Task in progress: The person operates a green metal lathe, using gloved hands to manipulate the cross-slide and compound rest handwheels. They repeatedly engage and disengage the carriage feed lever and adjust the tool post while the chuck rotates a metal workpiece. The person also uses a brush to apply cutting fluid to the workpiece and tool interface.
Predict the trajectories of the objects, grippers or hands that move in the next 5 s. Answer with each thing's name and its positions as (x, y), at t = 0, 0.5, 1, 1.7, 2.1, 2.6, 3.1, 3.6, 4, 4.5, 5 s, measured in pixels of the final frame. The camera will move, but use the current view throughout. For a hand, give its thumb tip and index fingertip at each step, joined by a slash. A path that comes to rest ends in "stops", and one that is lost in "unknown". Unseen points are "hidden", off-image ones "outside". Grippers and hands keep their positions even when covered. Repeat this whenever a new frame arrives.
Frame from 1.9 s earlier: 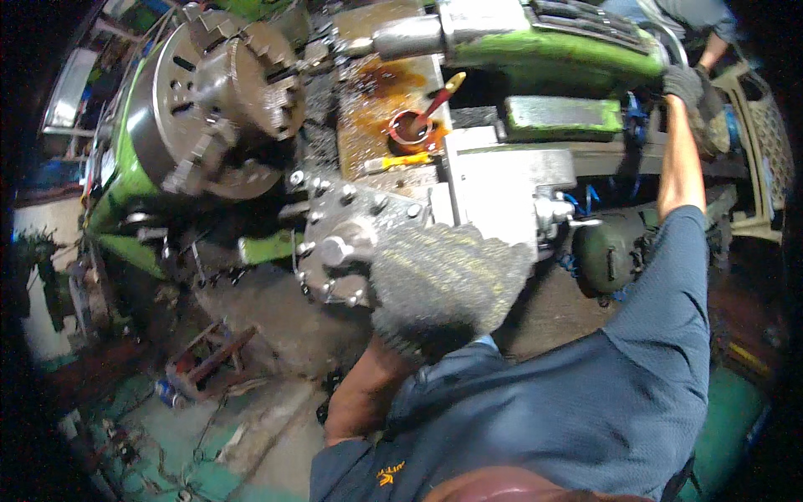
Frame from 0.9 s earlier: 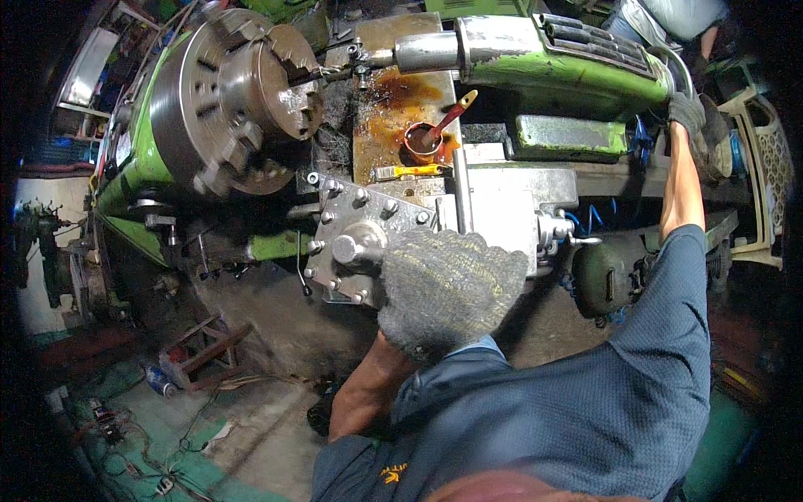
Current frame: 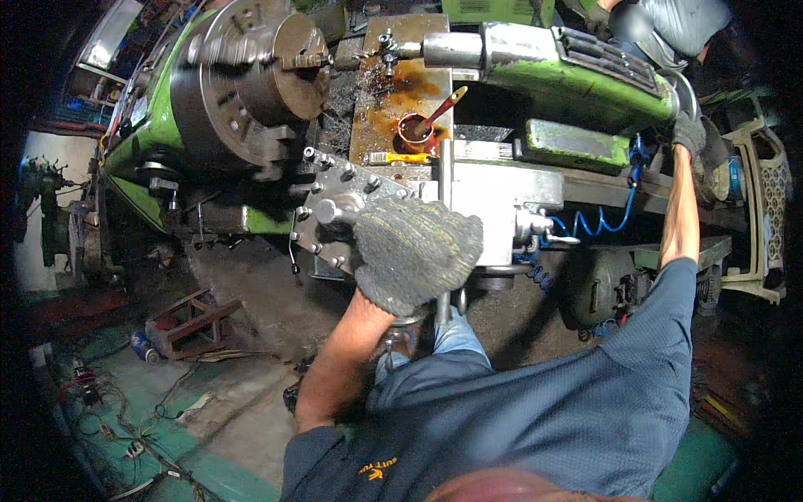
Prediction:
blue air blow gun: (637, 153) (637, 153) (639, 155) (667, 173) (702, 206) (531, 76) (454, 60) (443, 57) (450, 57) (419, 58) (387, 59)
left hand: (475, 238)/(453, 234) (468, 220)/(443, 228) (479, 222)/(448, 236) (431, 193)/(426, 204) (436, 201)/(420, 214) (437, 185)/(421, 198) (435, 189)/(422, 194) (433, 194)/(418, 190) (436, 193)/(421, 195) (426, 192)/(415, 197) (430, 189)/(420, 197)
right hand: (680, 107)/(686, 118) (586, 176)/(594, 157) (628, 172)/(636, 178) (649, 176)/(648, 183) (678, 219)/(677, 178) (517, 102)/(512, 68) (454, 82)/(450, 53) (437, 77)/(425, 43) (448, 81)/(440, 51) (406, 85)/(409, 63) (371, 86)/(387, 78)

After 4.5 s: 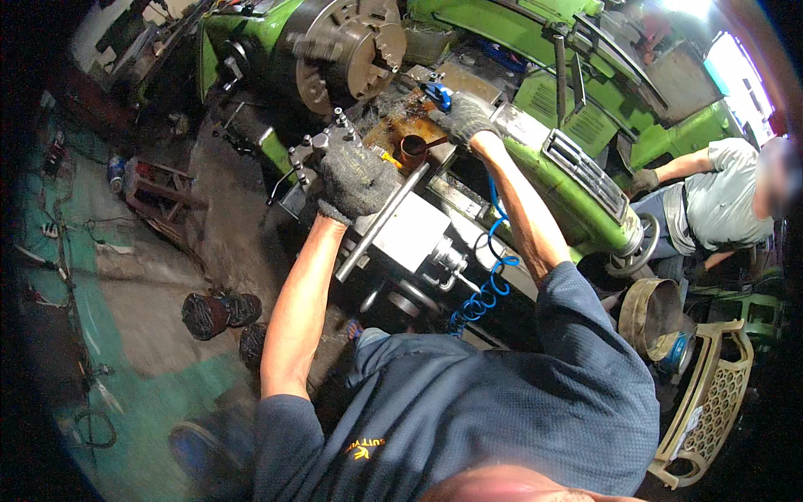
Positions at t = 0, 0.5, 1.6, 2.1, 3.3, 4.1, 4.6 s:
blue air blow gun: (439, 95) (426, 88) (446, 135) (580, 358) (601, 290) (600, 279) (600, 279)
red-handled brush: (435, 143) (435, 143) (435, 143) (435, 143) (435, 143) (426, 143) (417, 141)
left hand: (389, 176)/(380, 174) (392, 176)/(383, 176) (388, 172)/(375, 178) (378, 167)/(363, 174) (382, 169)/(377, 171) (407, 185)/(390, 185) (410, 184)/(388, 187)
right hand: (430, 116)/(445, 104) (410, 103)/(426, 107) (436, 157)/(448, 157) (563, 352)/(556, 356) (585, 299)/(596, 297) (436, 142)/(437, 139) (432, 146)/(431, 140)

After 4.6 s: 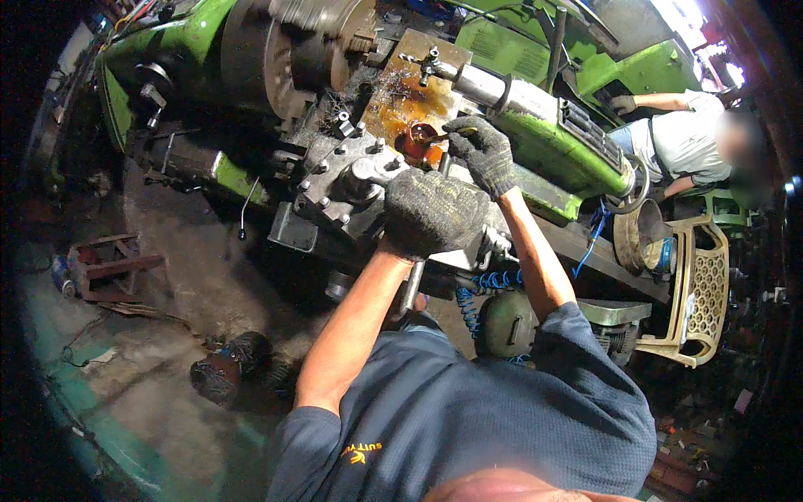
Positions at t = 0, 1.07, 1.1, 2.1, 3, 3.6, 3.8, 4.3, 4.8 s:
red-handled brush: (445, 136) (442, 63) (440, 62) (456, 136) stops
green tailstock with handwheel: (566, 146) (566, 146) (566, 146) (566, 146) (560, 159) (546, 167) (560, 172) (554, 162) (550, 156)
thin lever with black knob: (247, 207) (247, 207) (247, 207) (250, 203) (240, 185) stops
left hand: (484, 198)/(463, 208) (479, 208)/(461, 211) (478, 208)/(462, 210) (251, 222)/(237, 222) (231, 208)/(223, 201) (352, 213)/(350, 175) (360, 208)/(359, 169) (366, 210)/(365, 169) (367, 224)/(368, 186)
right hand: (456, 136)/(452, 129) (450, 61)/(453, 65) (453, 62)/(456, 64) (477, 136)/(476, 132) (584, 236)/(579, 241) (574, 222)/(573, 225) (575, 228)/(574, 231) (573, 226)/(574, 228) (566, 223)/(569, 223)

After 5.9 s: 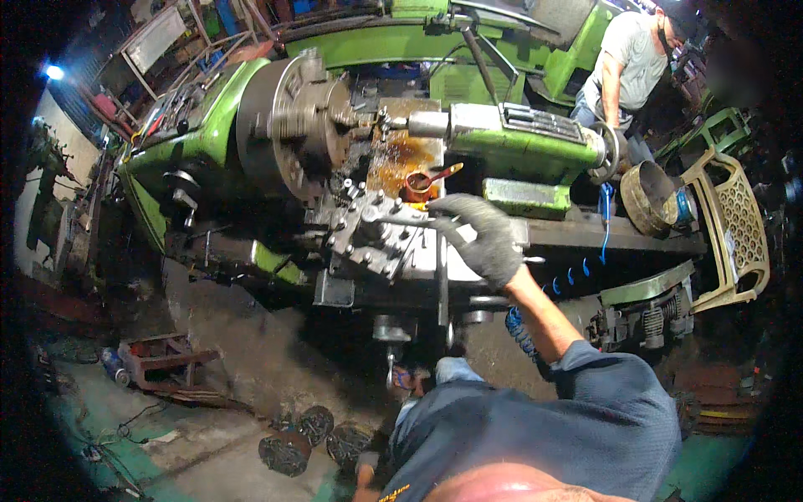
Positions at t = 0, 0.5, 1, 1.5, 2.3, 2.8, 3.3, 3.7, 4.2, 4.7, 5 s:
left hand: (364, 417)/(360, 416) (340, 430)/(339, 430) (219, 245)/(216, 239) (194, 108)/(194, 100) (191, 111)/(191, 105) (188, 112)/(187, 108) (193, 109)/(192, 105) stops
right hand: (441, 222)/(442, 205) (415, 217)/(433, 218) (435, 198)/(458, 205) (433, 195)/(449, 205) (440, 203)/(445, 205) (426, 199)/(438, 219) (433, 202)/(440, 214) stops

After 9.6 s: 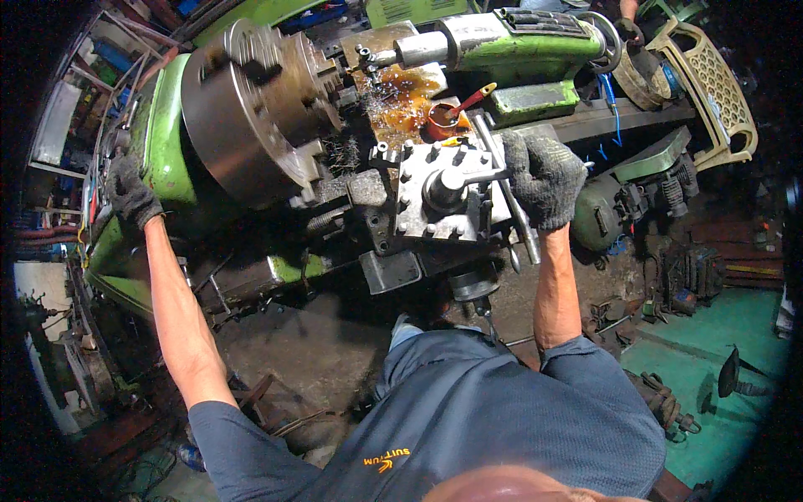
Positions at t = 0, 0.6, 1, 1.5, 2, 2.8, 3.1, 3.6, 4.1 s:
left hand: (123, 164)/(122, 158) (126, 167)/(121, 164) (123, 166)/(120, 160) (124, 164)/(119, 160) (118, 173)/(115, 167) (260, 289)/(254, 283) (297, 293)/(314, 293) (307, 275)/(306, 282) (306, 275)/(305, 281)
right hand: (513, 140)/(520, 151) (512, 140)/(519, 152) (511, 140)/(522, 157) (512, 140)/(521, 155) (547, 143)/(525, 147) (519, 150)/(528, 151) stops

